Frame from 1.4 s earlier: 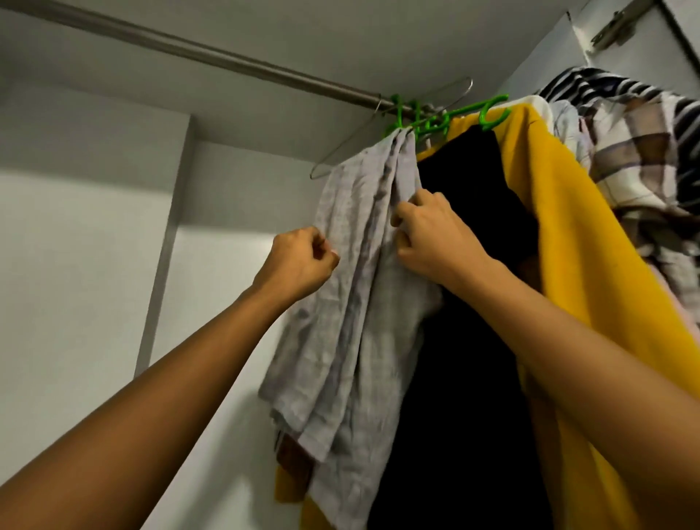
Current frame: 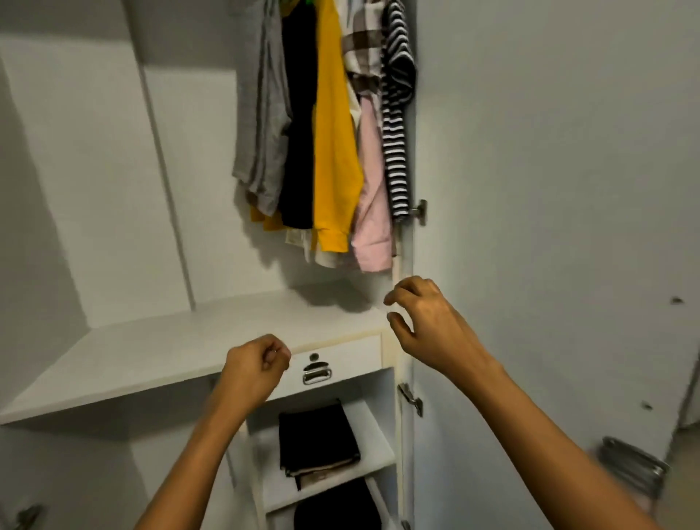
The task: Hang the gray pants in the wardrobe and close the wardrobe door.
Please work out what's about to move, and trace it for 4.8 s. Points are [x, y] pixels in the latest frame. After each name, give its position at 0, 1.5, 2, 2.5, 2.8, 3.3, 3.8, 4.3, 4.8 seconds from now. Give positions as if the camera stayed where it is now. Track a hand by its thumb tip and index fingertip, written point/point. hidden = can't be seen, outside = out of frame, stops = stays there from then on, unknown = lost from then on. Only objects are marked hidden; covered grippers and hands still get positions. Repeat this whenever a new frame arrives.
light wood wardrobe door with keyhole: [552, 251] [372, 235] [327, 235] [293, 234] [277, 234] [310, 228] [315, 229] [314, 224] [310, 219]
plain light wood wardrobe door: hidden hidden hidden outside outside outside [40, 267] [56, 255] [63, 245]
left hand: [280, 353]/[288, 358] [114, 499]/[121, 522] unknown
right hand: [390, 308]/[385, 295] [342, 321]/[347, 284] unknown

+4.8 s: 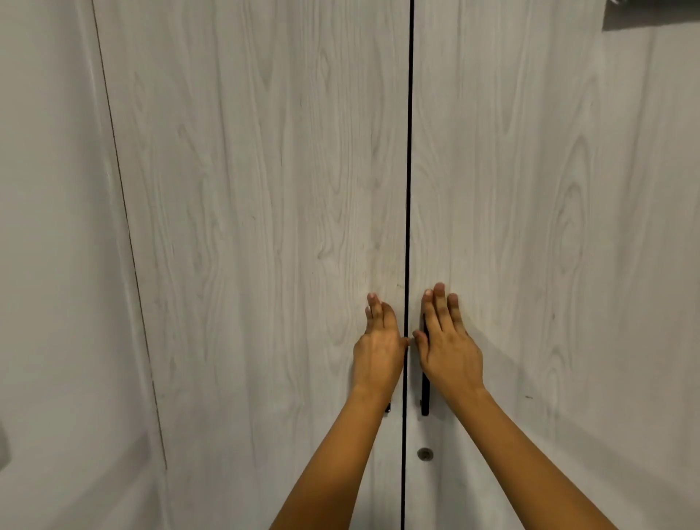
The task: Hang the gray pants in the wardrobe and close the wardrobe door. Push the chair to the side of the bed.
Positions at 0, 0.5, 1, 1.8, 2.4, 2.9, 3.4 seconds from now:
light wood wardrobe door with keyhole: [552, 262] [508, 276] hidden hidden hidden hidden hidden
plain light wood wardrobe door: [273, 262] [292, 297] hidden hidden hidden hidden hidden
left hand: [404, 339]/[380, 305] [376, 396]/[355, 348] unknown
right hand: [417, 329]/[428, 300] [374, 386]/[394, 327] unknown

